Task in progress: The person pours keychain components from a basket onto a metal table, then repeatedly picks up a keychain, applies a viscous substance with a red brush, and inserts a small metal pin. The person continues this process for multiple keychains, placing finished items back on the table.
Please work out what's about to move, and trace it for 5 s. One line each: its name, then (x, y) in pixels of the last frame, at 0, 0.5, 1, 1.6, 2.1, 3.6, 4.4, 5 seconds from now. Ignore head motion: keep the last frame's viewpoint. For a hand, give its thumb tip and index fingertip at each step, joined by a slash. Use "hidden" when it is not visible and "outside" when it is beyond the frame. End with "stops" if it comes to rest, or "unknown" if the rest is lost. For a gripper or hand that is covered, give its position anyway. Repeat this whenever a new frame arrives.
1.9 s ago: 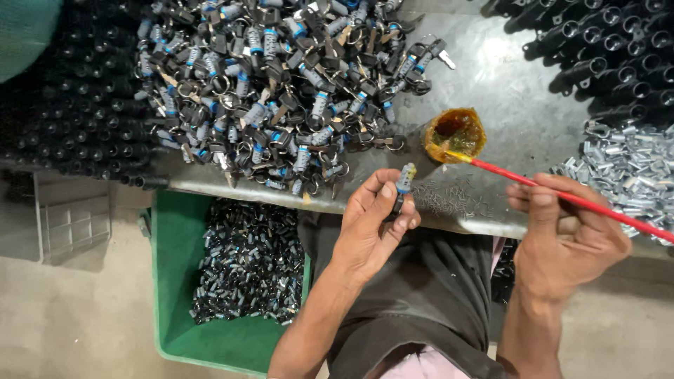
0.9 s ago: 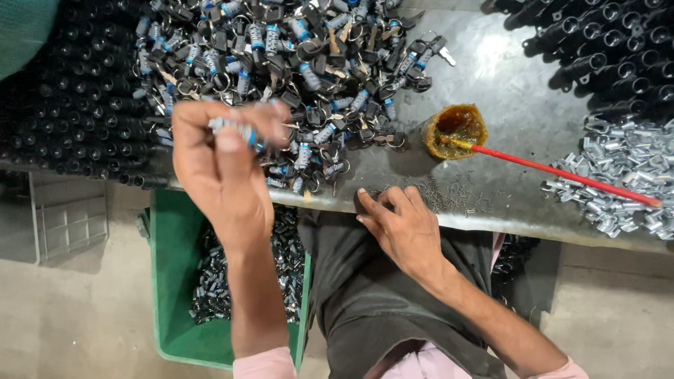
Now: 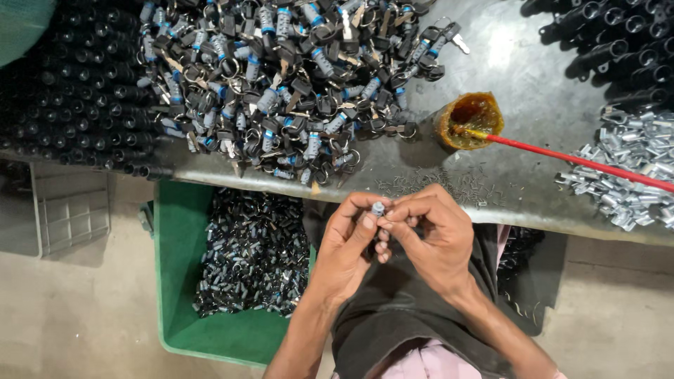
red-handled brush: (572, 159) (572, 159) (601, 169) (577, 168) (577, 168) (558, 154) (577, 169) (577, 169)
grey lock cylinder with keys: (378, 214) (415, 216) (439, 156) hidden hidden hidden hidden hidden
grey lock cylinder with keys: (334, 124) (334, 124) (334, 124) (334, 124) (349, 120) (422, 173) hidden hidden
left hand: (372, 216)/(381, 207) (401, 222)/(412, 208) (425, 158)/(433, 156) (284, 240)/(274, 237) (350, 131)/(338, 118) (406, 177)/(413, 171) (301, 193)/(288, 197) (374, 96)/(363, 95)
right hand: (388, 223)/(394, 217) (488, 205)/(522, 172) (582, 163)/(577, 162) (400, 228)/(397, 201) (374, 211)/(371, 181) (529, 158)/(537, 148) (420, 225)/(418, 201) (374, 216)/(373, 185)

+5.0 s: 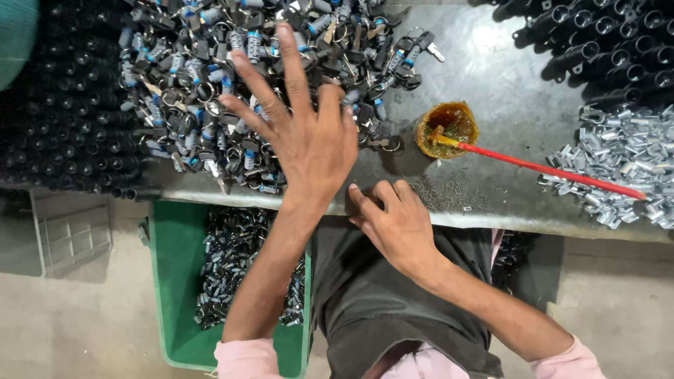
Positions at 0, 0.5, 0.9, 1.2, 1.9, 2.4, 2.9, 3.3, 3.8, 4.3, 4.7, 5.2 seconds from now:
red-handled brush: (540, 167) (540, 167) (540, 167) (540, 167) (540, 167) (540, 167) (526, 153) (545, 175) (545, 147) stops
grey lock cylinder with keys: (351, 98) (320, 115) (288, 132) (384, 220) (395, 222) (400, 219) (399, 183) (400, 162) hidden hidden hidden hidden
grey lock cylinder with keys: hidden hidden (360, 115) (360, 115) (360, 115) (360, 115) (360, 115) (360, 115) (360, 115) (344, 133) (311, 225) (337, 222)
left hand: (341, 105)/(330, 106) (370, 91)/(349, 86) (296, 131)/(296, 128) (375, 219)/(387, 207) (383, 222)/(399, 211) (388, 221)/(403, 210) (386, 191)/(391, 181) (386, 167)/(397, 162) (317, 185)/(306, 178) (337, 142)/(329, 132) (301, 213)/(323, 210) (361, 222)/(363, 224)
right hand: (356, 222)/(352, 192) (365, 227)/(370, 222) (401, 228)/(403, 221) (398, 228)/(406, 221) (404, 229)/(410, 222) (408, 229)/(420, 220) (504, 157)/(511, 149) (536, 167)/(532, 167) (415, 213)/(412, 194) (354, 210)/(354, 183) (362, 219)/(347, 203) (374, 228)/(376, 218)

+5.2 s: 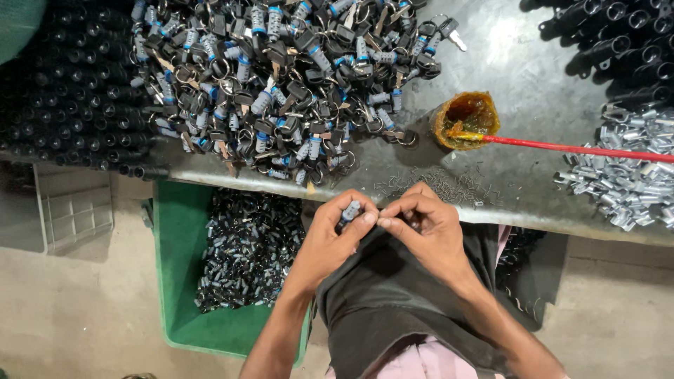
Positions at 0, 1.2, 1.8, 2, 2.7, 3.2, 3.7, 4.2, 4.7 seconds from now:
red-handled brush: (569, 148) (569, 148) (581, 148) (583, 165) (558, 157) stops
grey lock cylinder with keys: (349, 214) (382, 216) (407, 187) (419, 161) hidden hidden hidden hidden hidden
grey lock cylinder with keys: (314, 147) (314, 147) (314, 147) (314, 147) (314, 147) (320, 145) (265, 149) (366, 198) (398, 196)
left hand: (372, 216)/(373, 218) (377, 223)/(383, 213) (394, 199)/(396, 186) (405, 164)/(412, 159) (296, 247)/(299, 230) (330, 148)/(312, 138) (266, 137)/(285, 137) (360, 206)/(369, 189) (391, 208)/(400, 191)
right hand: (383, 222)/(386, 213) (395, 226)/(399, 219) (521, 161)/(547, 141) (546, 156)/(549, 150) (395, 224)/(391, 198) (361, 210)/(356, 191) (402, 207)/(407, 204) (384, 212)/(391, 205) (414, 210)/(421, 201)

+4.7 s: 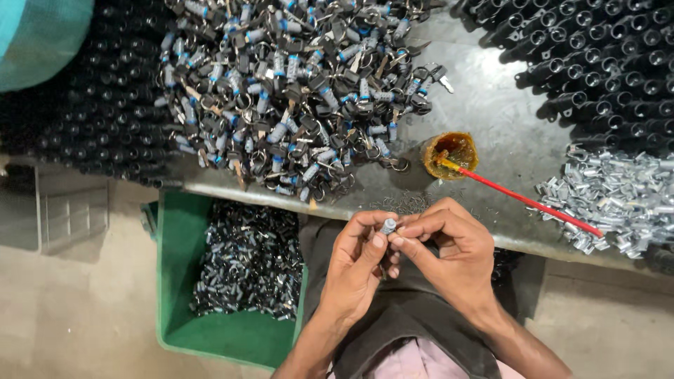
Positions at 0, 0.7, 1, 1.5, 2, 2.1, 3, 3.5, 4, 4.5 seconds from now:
red-handled brush: (521, 198) (527, 183) (536, 199) (523, 193) (523, 193) (523, 193) (523, 193) (523, 193) (518, 187) (540, 214)
grey lock cylinder with keys: (388, 230) (407, 191) (408, 184) (292, 288) hidden hidden hidden hidden hidden hidden
grey lock cylinder with keys: (377, 130) (377, 130) (377, 130) (377, 130) (385, 162) (387, 171) (402, 234) (405, 240) (405, 201) (413, 188)
left hand: (381, 238)/(389, 222) (397, 195)/(404, 191) (398, 183)/(409, 181) (296, 269)/(298, 271) (366, 128)/(363, 131) (372, 116)/(370, 124) (391, 238)/(403, 226) (396, 240)/(411, 228) (394, 210)/(399, 201) (399, 191)/(410, 187)
right hand: (401, 240)/(408, 233) (524, 187)/(529, 178) (545, 198)/(544, 190) (399, 247)/(396, 225) (355, 232)/(356, 222) (367, 235)/(370, 229) (410, 242)/(417, 238) (415, 246)/(420, 239) (501, 188)/(513, 178) (528, 201)/(526, 200)

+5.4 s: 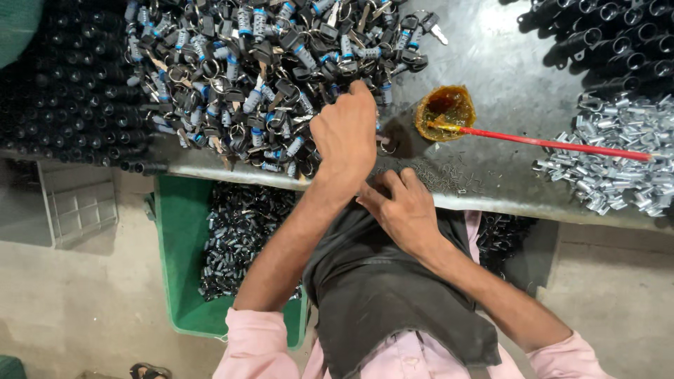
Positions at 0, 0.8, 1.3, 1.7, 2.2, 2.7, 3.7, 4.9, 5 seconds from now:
red-handled brush: (539, 141) (539, 141) (539, 141) (539, 141) (539, 141) (525, 144) (540, 148) stops
grey lock cylinder with keys: hidden (348, 104) (378, 205) (391, 202) (399, 214) (403, 158) hidden hidden hidden
grey lock cylinder with keys: (382, 113) (382, 113) (382, 113) (382, 113) (382, 113) (382, 113) hidden (373, 207) (375, 208)
left hand: (355, 104)/(353, 100) (351, 104)/(341, 91) (373, 203)/(381, 191) (383, 207)/(392, 196) (390, 214)/(405, 207) (393, 160)/(401, 156) (380, 119)/(387, 108) (372, 218)/(375, 199) (373, 218)/(378, 199)
right hand: (364, 203)/(360, 187) (351, 202)/(347, 184) (404, 205)/(406, 198) (400, 210)/(406, 205) (407, 222)/(423, 203) (507, 141)/(513, 135) (386, 203)/(386, 180) (388, 214)/(393, 206) (391, 215)/(396, 208)

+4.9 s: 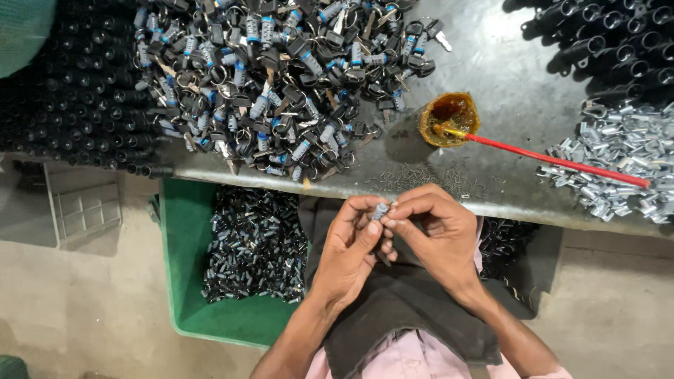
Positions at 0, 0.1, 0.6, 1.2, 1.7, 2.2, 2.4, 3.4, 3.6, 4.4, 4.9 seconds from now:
red-handled brush: (546, 158) (546, 158) (546, 158) (555, 158) (546, 152) (546, 152) (546, 152) (546, 152) (546, 152) (538, 154) (568, 170)
grey lock cylinder with keys: (378, 215) (379, 216) (390, 225) (410, 147) hidden hidden hidden hidden hidden hidden hidden
grey lock cylinder with keys: hidden hidden hidden hidden hidden (325, 131) (313, 135) (363, 209) (375, 208) (404, 161) (411, 160)
left hand: (375, 225)/(379, 206) (377, 225)/(381, 206) (382, 225)/(397, 212) (395, 157)/(403, 152) (308, 240)/(307, 231) (330, 138)/(319, 124) (319, 145)/(305, 131) (362, 214)/(368, 200) (369, 216)/(376, 204) (395, 164)/(401, 158) (394, 163)/(407, 159)
right hand: (392, 221)/(397, 213) (395, 222)/(400, 215) (407, 230)/(425, 198) (525, 153)/(524, 145) (428, 205)/(427, 180) (393, 161)/(404, 132) (398, 161)/(407, 131) (382, 213)/(385, 206) (385, 214)/(390, 207) (511, 149)/(514, 140) (541, 155)/(537, 155)

